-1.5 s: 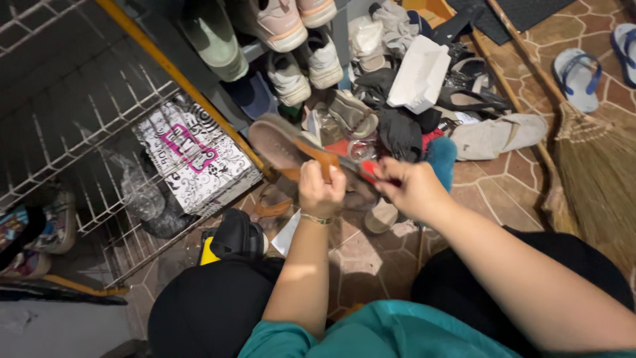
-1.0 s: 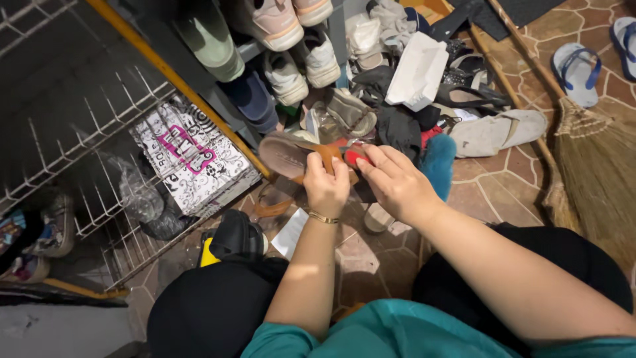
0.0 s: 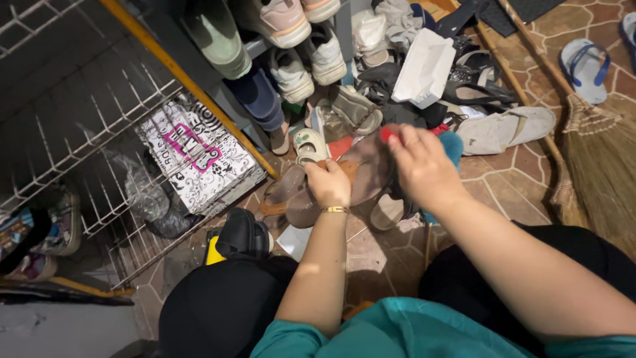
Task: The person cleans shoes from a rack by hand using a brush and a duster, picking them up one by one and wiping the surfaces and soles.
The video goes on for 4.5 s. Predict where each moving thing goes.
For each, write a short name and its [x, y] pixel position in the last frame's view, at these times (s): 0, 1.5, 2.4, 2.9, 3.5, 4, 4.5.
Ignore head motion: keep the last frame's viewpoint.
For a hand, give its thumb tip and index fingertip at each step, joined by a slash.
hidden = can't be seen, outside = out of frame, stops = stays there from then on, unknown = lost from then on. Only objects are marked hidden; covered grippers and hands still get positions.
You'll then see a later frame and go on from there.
brown sandal with tan strap: [346, 179] [342, 166] [340, 165] [377, 188] [398, 193] [400, 167] [394, 173]
red shoe brush: [391, 135] [391, 133] [412, 140] [412, 120] [448, 125] [472, 106] [438, 155]
left hand: [329, 158]/[320, 163] [340, 156]/[333, 159] [321, 153]/[325, 156] [370, 183]/[363, 185] [394, 201]/[376, 199] [407, 205]/[401, 210] [408, 205]/[405, 209]
right hand: [403, 159]/[395, 137] [399, 150]/[398, 139] [413, 148]/[409, 132] [437, 142]/[413, 119] [459, 139]/[443, 121] [474, 127]/[466, 112] [450, 142]/[460, 113]

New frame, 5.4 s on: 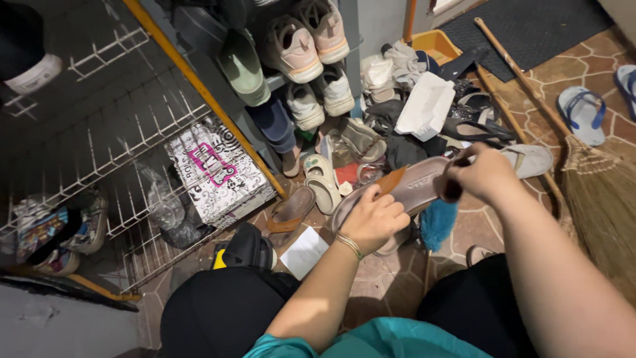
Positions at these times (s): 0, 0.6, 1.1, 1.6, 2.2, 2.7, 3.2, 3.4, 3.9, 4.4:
brown sandal with tan strap: [396, 194] [350, 166] [305, 196] [318, 205] [325, 216] [250, 232] [224, 275] [219, 256] stops
red shoe brush: [454, 179] [468, 138] [496, 131] [514, 127] [489, 135] [425, 140] [408, 146] [417, 142] [414, 153] [407, 162]
left hand: [398, 222]/[399, 224] [350, 193]/[348, 195] [309, 210]/[311, 214] [337, 220]/[329, 222] [334, 211]/[327, 215] [242, 214]/[239, 227] [214, 253]/[193, 278] [241, 221]/[228, 221] [293, 216]/[282, 215] [288, 216]/[284, 225]
right hand: [448, 173]/[463, 162] [473, 144]/[469, 133] [503, 132]/[517, 129] [526, 128]/[534, 120] [499, 135]/[510, 123] [433, 141]/[439, 130] [416, 144]/[419, 133] [426, 140]/[428, 128] [423, 157]/[422, 150] [411, 165]/[412, 158]

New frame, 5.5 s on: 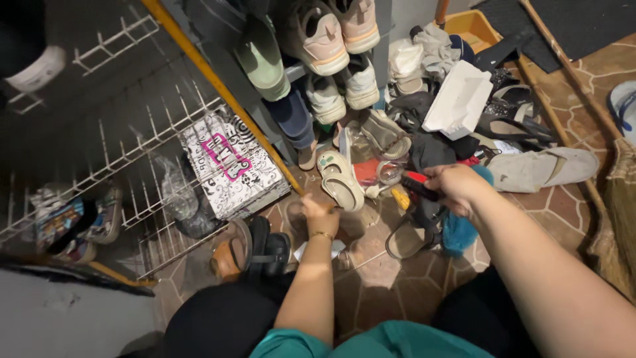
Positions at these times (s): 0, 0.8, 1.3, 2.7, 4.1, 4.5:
brown sandal with tan strap: [316, 207] [355, 204] [356, 203] [354, 194] [368, 198] [370, 196]
red shoe brush: [420, 184] [396, 185] [411, 193] [424, 184] [450, 158] [450, 150]
left hand: [332, 209]/[308, 194] [362, 220]/[350, 208] [353, 217]/[347, 209] [351, 216]/[338, 206] [357, 208]/[344, 198] [356, 208]/[345, 196]
right hand: [429, 183]/[423, 173] [414, 200]/[400, 175] [414, 207]/[403, 184] [430, 191]/[428, 188] [450, 185]/[439, 161] [453, 182]/[442, 158]

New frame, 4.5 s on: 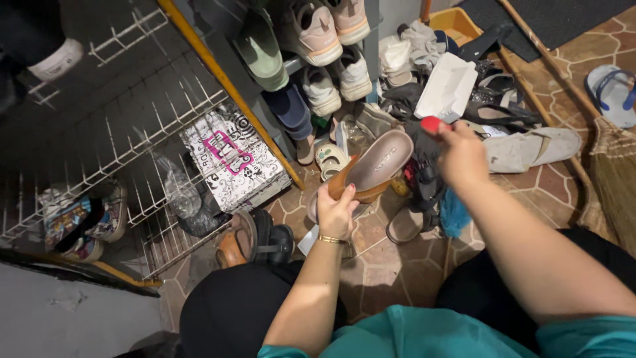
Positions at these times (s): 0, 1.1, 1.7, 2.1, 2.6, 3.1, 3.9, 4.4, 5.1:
brown sandal with tan strap: [364, 175] [354, 168] [334, 165] [313, 160] [318, 159] [351, 162] [373, 174] [366, 177] [365, 168]
red shoe brush: [433, 126] [382, 142] [376, 157] [378, 218] [383, 182] [389, 190] [409, 165] [398, 158] [390, 146]
left hand: [351, 188]/[340, 178] [329, 180]/[338, 172] [318, 186]/[326, 178] [307, 187]/[308, 171] [316, 186]/[320, 170] [343, 195]/[364, 181] [337, 172]/[343, 176] [347, 181]/[337, 180] [316, 181]/[324, 182]
right hand: [439, 155]/[427, 134] [390, 159]/[388, 133] [387, 176]/[381, 151] [382, 218]/[385, 213] [395, 184]/[388, 164] [373, 192]/[373, 183] [384, 183]/[389, 168] [394, 160]/[404, 148] [388, 166]/[388, 150]

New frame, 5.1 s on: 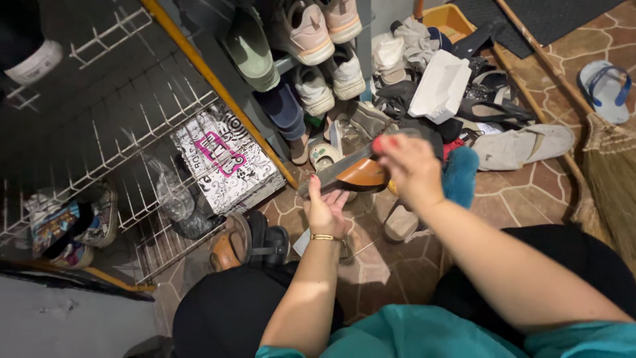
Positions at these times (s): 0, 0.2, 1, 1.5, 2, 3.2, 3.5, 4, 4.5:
brown sandal with tan strap: [360, 167] [359, 167] [348, 186] [359, 187] [370, 188] [371, 183] [369, 197] [391, 209] [369, 184]
red shoe brush: [384, 145] [415, 127] hidden hidden [427, 97] [446, 164] [387, 184] [431, 195] [443, 168]
left hand: [310, 180]/[318, 182] [306, 182]/[318, 183] [318, 186]/[304, 187] [329, 193]/[317, 190] [333, 186]/[323, 181] [332, 183]/[323, 176] [378, 208]/[355, 178] [375, 212]/[358, 178] [342, 189]/[324, 165]
right hand: [382, 165]/[381, 149] [412, 144]/[416, 125] [399, 124]/[403, 123] [391, 105]/[389, 100] [425, 95]/[420, 83] [440, 173]/[442, 163] [387, 193]/[386, 178] [420, 196]/[426, 194] [438, 172]/[441, 167]

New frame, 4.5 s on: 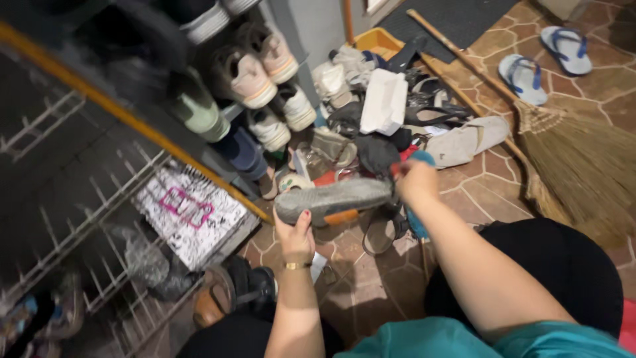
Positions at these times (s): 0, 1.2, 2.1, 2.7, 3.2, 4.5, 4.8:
brown sandal with tan strap: [334, 201] [326, 186] [321, 188] [146, 256] [209, 309] hidden [216, 299]
red shoe brush: [399, 170] [335, 191] [390, 153] [328, 190] [302, 221] [368, 235] [373, 235]
left hand: [309, 211]/[288, 192] [274, 206]/[298, 219] [267, 211]/[294, 204] [76, 350]/[124, 302] outside/[201, 338] [250, 203]/[251, 202] [311, 189]/[306, 190]
right hand: [396, 174]/[398, 169] [345, 202]/[338, 192] [389, 160]/[393, 150] [328, 194]/[328, 183] [297, 219]/[296, 212] [361, 229]/[369, 225] [367, 227]/[373, 228]

